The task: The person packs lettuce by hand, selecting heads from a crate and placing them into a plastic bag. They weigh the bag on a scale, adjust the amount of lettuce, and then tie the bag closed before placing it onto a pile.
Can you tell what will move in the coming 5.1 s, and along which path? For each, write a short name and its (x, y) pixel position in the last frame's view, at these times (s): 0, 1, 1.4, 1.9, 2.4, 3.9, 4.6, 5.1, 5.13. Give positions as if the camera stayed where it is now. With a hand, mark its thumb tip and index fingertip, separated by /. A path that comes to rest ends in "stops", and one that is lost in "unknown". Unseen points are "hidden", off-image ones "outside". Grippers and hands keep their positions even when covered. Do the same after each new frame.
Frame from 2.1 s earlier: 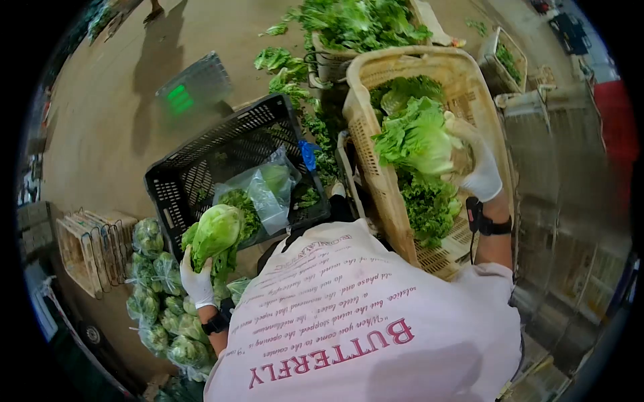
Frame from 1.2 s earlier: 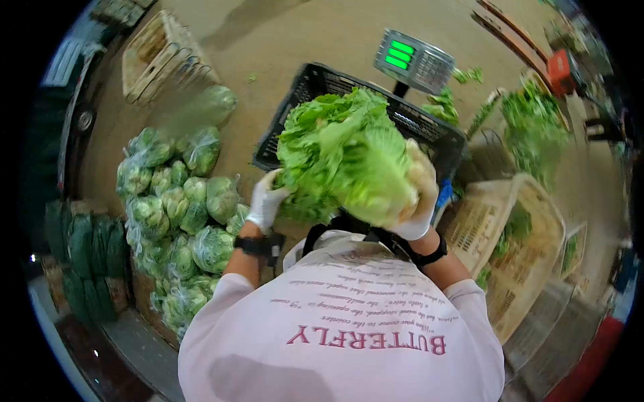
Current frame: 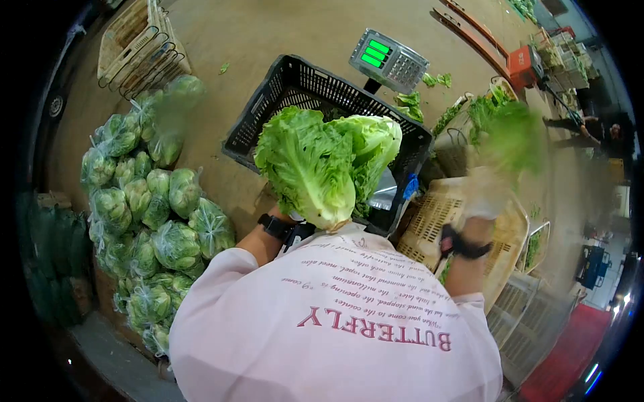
pale green lettuce head: hidden (199, 180) (212, 172) (458, 238) (446, 269) (454, 267) stops
large leafy lettuce head: hidden (328, 158) (338, 171) (339, 166) (339, 166) (340, 169) (339, 163) (344, 164) (344, 164)
clear plastic bag of lettuce: (382, 191) (382, 191) (382, 191) (382, 191) (382, 191) (339, 168) (340, 168) (349, 166) (349, 166)
loose lettuce leaf: hidden (254, 151) (310, 140) (310, 140) (299, 123) hidden hidden hidden hidden
right hand: (501, 156)/(490, 141) (356, 165)/(353, 157) (366, 180)/(378, 170) (494, 256)/(484, 236) (460, 264)/(464, 268) (372, 184)/(375, 185) (377, 194)/(378, 195) (366, 200)/(366, 206) (368, 194)/(368, 200)

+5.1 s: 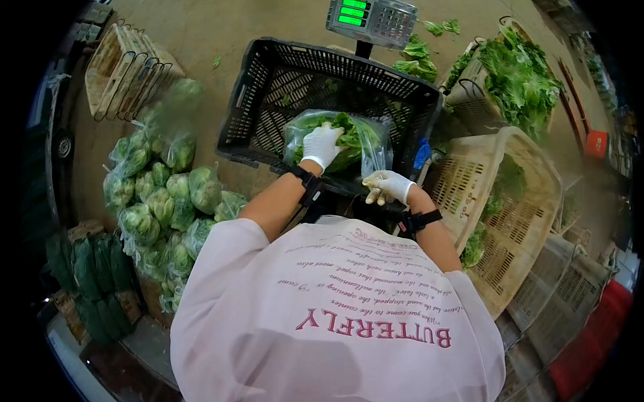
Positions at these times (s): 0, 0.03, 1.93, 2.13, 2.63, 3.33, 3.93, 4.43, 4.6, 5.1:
clear plastic bag of lettuce: (339, 146) (340, 146) (336, 144) (333, 147) (334, 145) (335, 148) (331, 151) (326, 146) (322, 142) (391, 235)
left hand: (343, 145)/(342, 130) (346, 146)/(344, 130) (289, 136)/(292, 141) (290, 140)/(295, 145) (281, 126)/(281, 135) (325, 148)/(343, 136) (310, 152)/(309, 162) (308, 185)/(303, 184) (306, 188)/(299, 186) (296, 170)/(305, 163)
right hand: (364, 180)/(366, 187) (367, 173)/(368, 180) (358, 140)/(360, 144) (370, 130)/(365, 136) (375, 124)/(371, 133) (323, 166)/(321, 153) (361, 133)/(358, 137) (366, 106)/(365, 108) (359, 96)/(354, 97) (334, 399)/(331, 382)

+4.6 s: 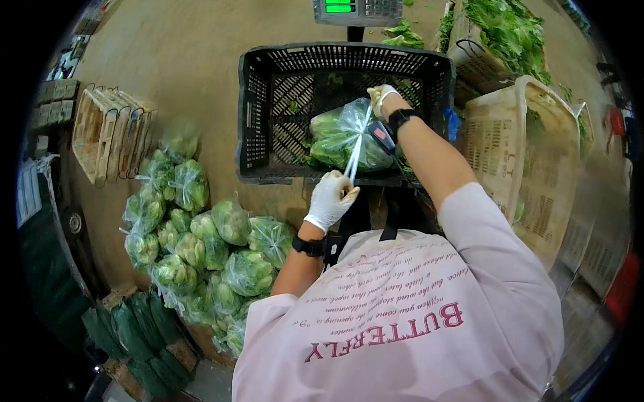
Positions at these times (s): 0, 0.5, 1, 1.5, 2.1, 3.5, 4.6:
clear plastic bag of lettuce: (351, 137) (541, 265) (469, 391) (378, 392) outside hidden hidden
clear plastic bag: hidden hidden (434, 307) (434, 307) (434, 307) (434, 306) (411, 334)
left hand: (357, 188)/(349, 189) (339, 172)/(343, 163) (407, 283)/(399, 285) (411, 264)/(404, 262) (423, 279)/(416, 271) (420, 318)/(426, 312) (438, 315)/(448, 306)
right hand: (374, 80)/(370, 83) (481, 387)/(471, 374) outside outside outside (425, 315)/(423, 313) (422, 361)/(421, 363)

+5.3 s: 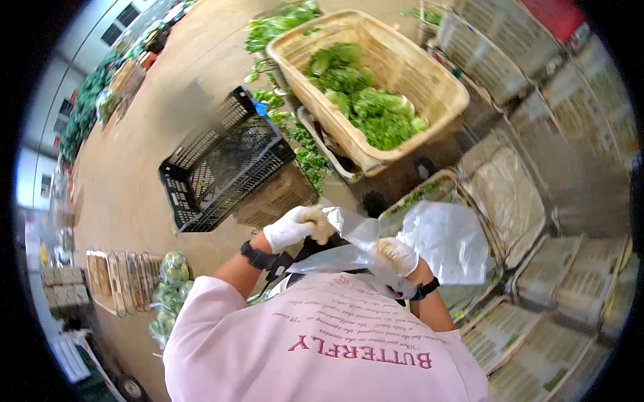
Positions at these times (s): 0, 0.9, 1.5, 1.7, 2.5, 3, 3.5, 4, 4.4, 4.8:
clear plastic bag: (347, 246) (240, 159) (204, 129) (201, 135) (197, 137) (193, 151) (205, 154) (201, 121) (194, 141) (201, 135)
left hand: (318, 231)/(317, 234) (187, 150)/(212, 127) (172, 135)/(169, 137) (174, 131)/(172, 136) (168, 127)/(166, 133) (160, 143)/(158, 149) (168, 147)/(167, 151) (177, 130)/(178, 135) (151, 160)/(156, 152) (162, 190)/(163, 192)
right hand: (377, 246)/(368, 247) (207, 150)/(205, 157) (200, 98)/(198, 92) (198, 115)/(181, 107) (186, 120)/(175, 110) (178, 125)/(178, 121) (196, 133)/(200, 133) (185, 125)/(187, 125) (195, 125)/(201, 118) (230, 71)/(227, 72)

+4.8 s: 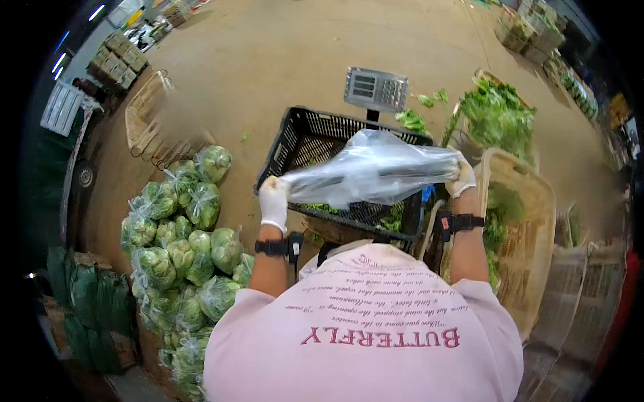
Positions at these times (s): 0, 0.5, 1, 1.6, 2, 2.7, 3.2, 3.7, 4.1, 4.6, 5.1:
clear plastic bag: (370, 169) (370, 188) (366, 179) (369, 151) (412, 201) (373, 170) (383, 171) (399, 180) (390, 188) (386, 196) (381, 196)
frilly lettuce head: hidden hidden hidden (488, 276) (488, 276) (487, 268) (503, 262) (390, 198) (371, 199) (384, 198) (384, 198)
left hand: (283, 179)/(284, 184) (344, 150)/(338, 149) (306, 192)/(308, 192) (291, 146)/(298, 145) (334, 170)/(336, 169) (324, 139)/(324, 149) (333, 149)/(337, 154) (353, 159)/(363, 167) (338, 157)/(348, 160) (358, 170)/(357, 170) (351, 178)/(348, 177)
right hand: (455, 152)/(451, 146) (393, 184)/(409, 144) (415, 206)/(410, 203) (406, 202)/(407, 193) (478, 203)/(472, 204) (497, 264)/(500, 278) (520, 270)/(515, 264) (401, 167)/(387, 174) (392, 186)/(387, 191) (458, 190)/(450, 187) (466, 227)/(475, 236)

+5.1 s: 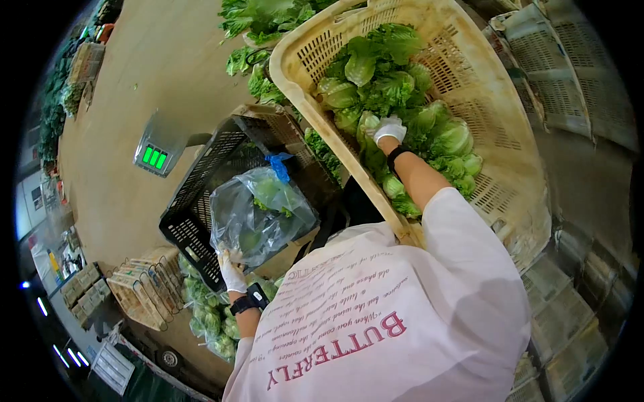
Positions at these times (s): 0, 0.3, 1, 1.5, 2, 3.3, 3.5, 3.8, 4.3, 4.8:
clear plastic bag: (260, 214) (259, 214) (254, 216) (227, 232) (241, 208) (254, 192) (251, 197) (232, 213) (227, 219) (246, 200)
long green lettuce head: (372, 139) (375, 140) (428, 166) (262, 208) (251, 185) (262, 186) stops
ruffled green lettuce head: (441, 136) (441, 136) (441, 136) (441, 136) (441, 136) (424, 119) (409, 113) (248, 175) (243, 200) (240, 190)
left hand: (224, 248)/(224, 244) (227, 248)/(225, 244) (219, 249)/(221, 243) (198, 254)/(204, 250) (212, 245)/(212, 232) (231, 239)/(230, 239) (222, 239)/(225, 242) (214, 247)/(216, 233) (204, 252)/(201, 236) (205, 243)/(207, 235)
right hand: (364, 129)/(386, 119) (372, 136)/(384, 126) (454, 127)/(431, 112) (253, 180)/(252, 187) (251, 183)/(265, 182) (450, 115)/(437, 106) (443, 107)/(426, 82) (236, 192)/(220, 142) (253, 236)/(248, 232) (382, 86)/(391, 80)

